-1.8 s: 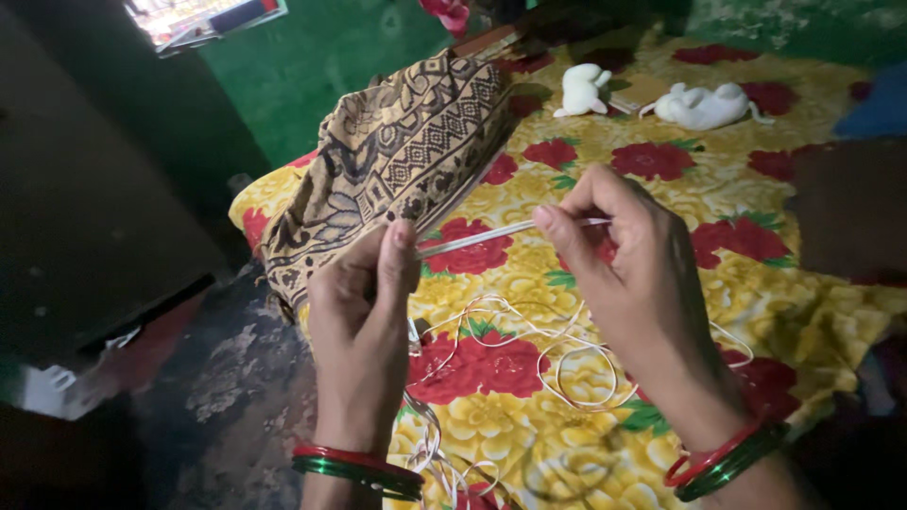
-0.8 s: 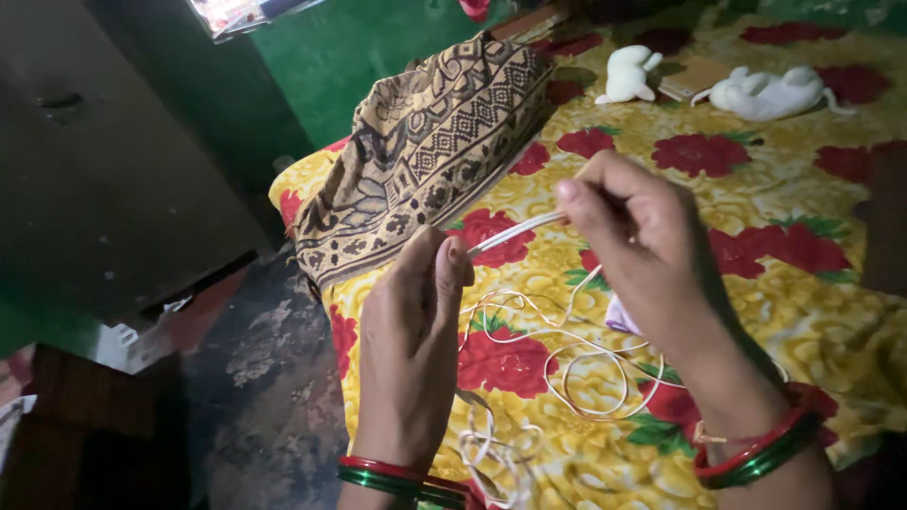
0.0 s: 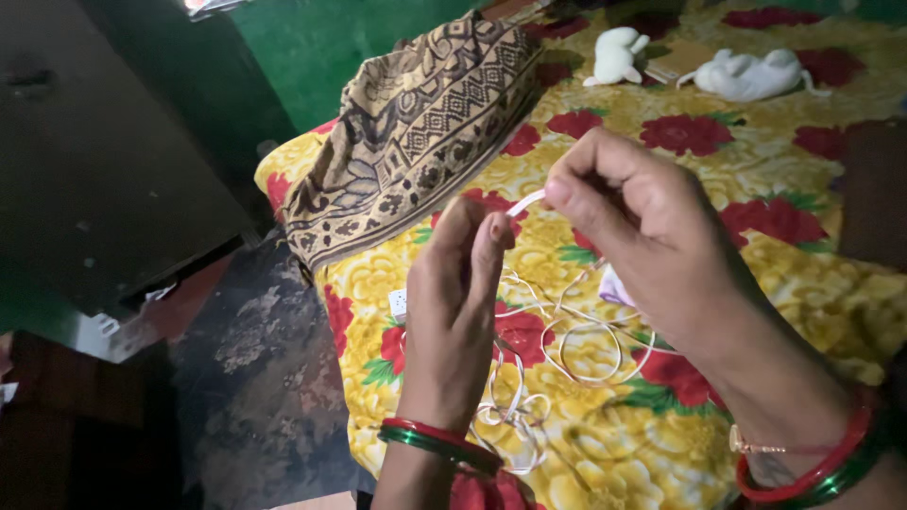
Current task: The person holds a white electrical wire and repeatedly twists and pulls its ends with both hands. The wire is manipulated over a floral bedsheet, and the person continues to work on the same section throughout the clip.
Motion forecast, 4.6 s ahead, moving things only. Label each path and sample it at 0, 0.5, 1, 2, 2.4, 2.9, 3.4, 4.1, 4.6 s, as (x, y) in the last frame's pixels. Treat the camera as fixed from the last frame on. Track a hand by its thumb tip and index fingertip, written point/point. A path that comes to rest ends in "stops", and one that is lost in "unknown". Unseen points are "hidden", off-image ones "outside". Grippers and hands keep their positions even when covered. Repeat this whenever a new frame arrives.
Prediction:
white electrical wire: (526, 203) (548, 155) (542, 152) (520, 166) (527, 174) (518, 177) (522, 169) (514, 190) (529, 163)
left hand: (502, 218)/(507, 239) (501, 192)/(496, 217) (493, 156)/(502, 191) (461, 171)/(472, 216) (471, 186)/(471, 236) (477, 182)/(478, 219) (488, 184)/(489, 228) (498, 191)/(495, 216) (486, 204)/(491, 231)
right hand: (550, 191)/(556, 208) (593, 130)/(611, 145) (584, 136)/(605, 144) (566, 133)/(592, 149) (567, 131)/(592, 146) (551, 150)/(559, 170) (545, 137)/(554, 152) (529, 176)/(538, 200) (568, 120)/(569, 147)

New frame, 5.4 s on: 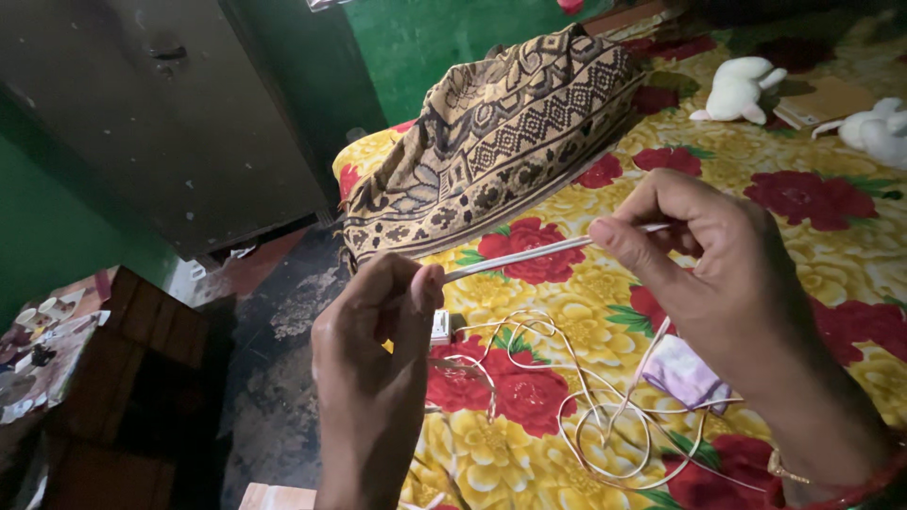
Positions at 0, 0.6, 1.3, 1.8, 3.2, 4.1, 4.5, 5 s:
white electrical wire: (517, 256) (522, 259) (467, 278) (476, 274) (482, 290) (503, 280) (496, 259) (495, 269)
left hand: (433, 272)/(428, 298) (453, 278)/(449, 312) (370, 265)/(384, 298) (390, 291)/(384, 340) (419, 302)/(423, 329) (433, 286)/(422, 334) (405, 263)/(421, 306) (408, 269)/(420, 322)
right hand: (598, 234)/(619, 245) (589, 243)/(608, 257) (555, 291)/(558, 320) (563, 253)/(568, 254) (536, 278)/(548, 298) (572, 266)/(589, 271) (578, 229)/(592, 262) (571, 231)/(605, 250)

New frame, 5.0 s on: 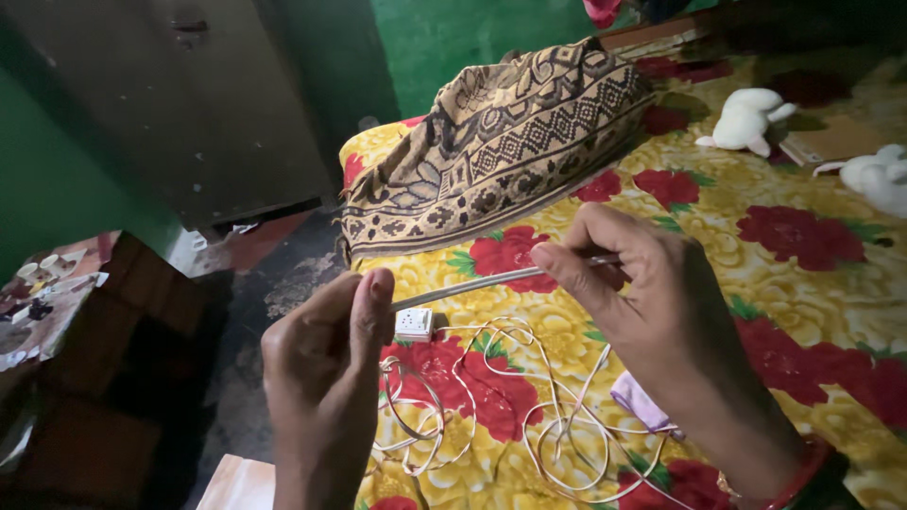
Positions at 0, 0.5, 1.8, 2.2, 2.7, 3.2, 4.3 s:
white electrical wire: (468, 286) (508, 269) (539, 250) (538, 246) (520, 220) (588, 183) (546, 233)
left hand: (381, 278)/(390, 331) (442, 279)/(453, 316) (512, 275)/(509, 277) (527, 283)/(521, 286) (455, 281)/(452, 262) (503, 243)/(501, 264) (468, 252)/(461, 279)
right hand: (545, 256)/(577, 277) (564, 238)/(578, 264) (566, 227)/(576, 248) (566, 233)/(559, 253) (609, 208)/(602, 231) (683, 150)/(678, 173) (630, 206)/(640, 213)

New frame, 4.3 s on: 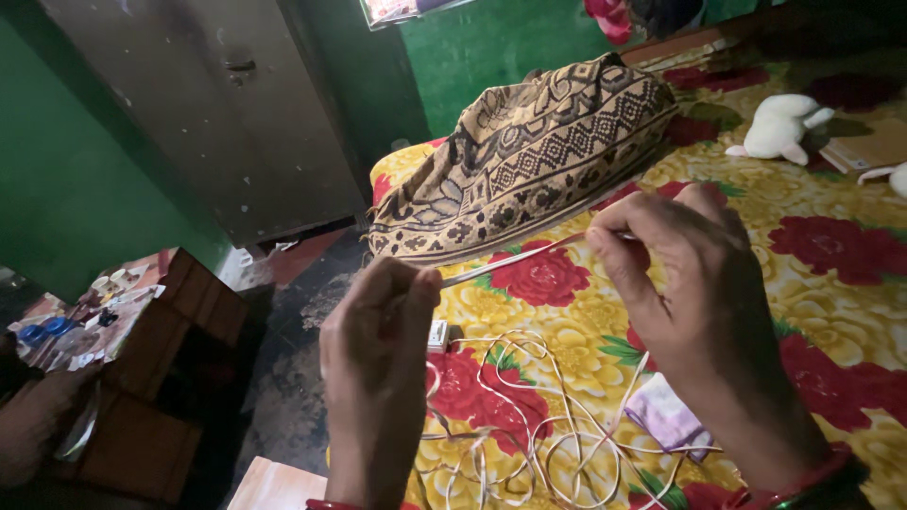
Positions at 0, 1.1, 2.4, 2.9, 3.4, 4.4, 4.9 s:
white electrical wire: (510, 261) (502, 291) (494, 298) (468, 305) (474, 313) (481, 326) (506, 339)
left hand: (435, 278)/(429, 304) (425, 292)/(418, 313) (437, 305)/(437, 333) (398, 326)/(400, 356) (403, 324)/(396, 363) (447, 341)/(436, 362) (479, 351)/(480, 364)
right hand: (593, 234)/(606, 242) (580, 308)/(580, 323) (551, 289)/(567, 297) (541, 307)/(521, 299) (546, 306)/(532, 300) (514, 314)/(537, 320) (530, 322)/(546, 335)

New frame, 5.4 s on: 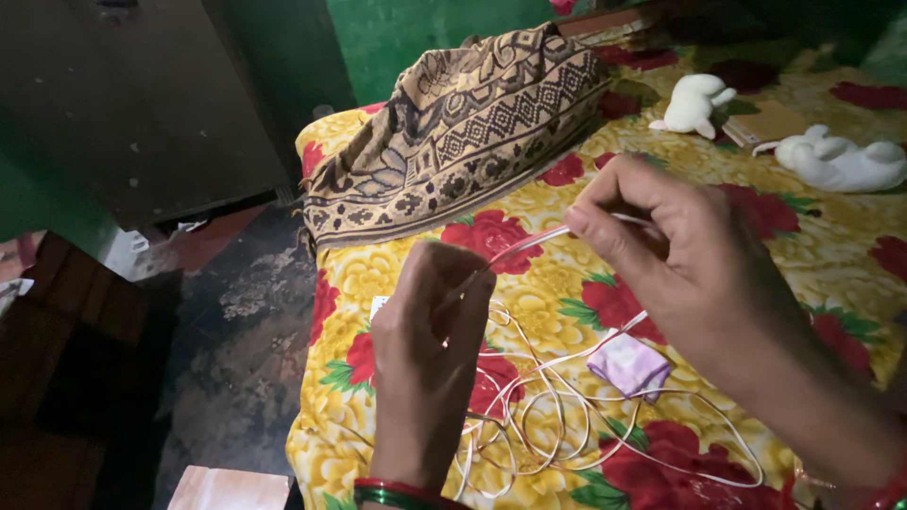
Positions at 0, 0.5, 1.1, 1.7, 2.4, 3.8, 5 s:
white electrical wire: (529, 242) (493, 244) (456, 259) (486, 263) (525, 244) (544, 200) (521, 218)
left hand: (484, 279)/(472, 282) (434, 247)/(440, 261) (370, 241)/(398, 290) (417, 247)/(449, 293) (470, 233)/(491, 267) (528, 212)/(528, 225) (458, 241)/(465, 244)
right hand: (578, 221)/(587, 235) (544, 234)/(556, 252) (515, 237)/(548, 260) (531, 240)/(572, 250) (563, 220)/(585, 237) (569, 195)/(572, 218) (590, 212)/(597, 228)

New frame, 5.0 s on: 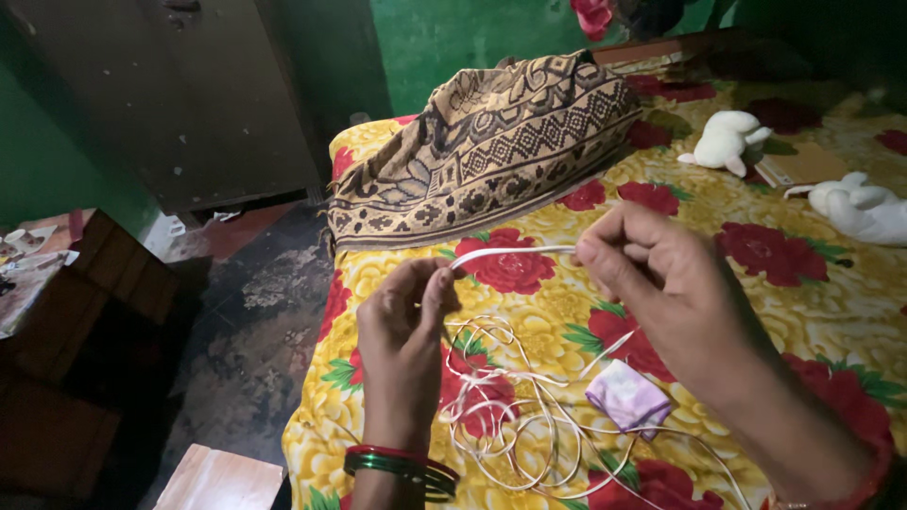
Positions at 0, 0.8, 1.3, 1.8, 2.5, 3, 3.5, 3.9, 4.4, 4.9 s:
white electrical wire: (513, 251) (511, 271) (513, 285) (521, 286) (536, 282) (531, 287) (527, 291) (520, 290) (529, 280) (577, 248)
left hand: (449, 268)/(458, 270) (434, 266)/(446, 287) (454, 269)/(434, 319) (507, 277)/(480, 309) (482, 269)/(459, 320) (482, 273)/(437, 335) (451, 268)/(436, 319) (446, 276)/(426, 336) (450, 261)/(460, 289) (536, 249)/(517, 263)
right hand: (581, 253)/(588, 269) (585, 281)/(597, 280) (573, 285)/(582, 307) (532, 281)/(542, 270) (607, 293)/(572, 307) (589, 293)/(609, 296) (602, 308)/(610, 301) (599, 288)/(605, 277) (604, 285)/(612, 293) (637, 248)/(625, 270)

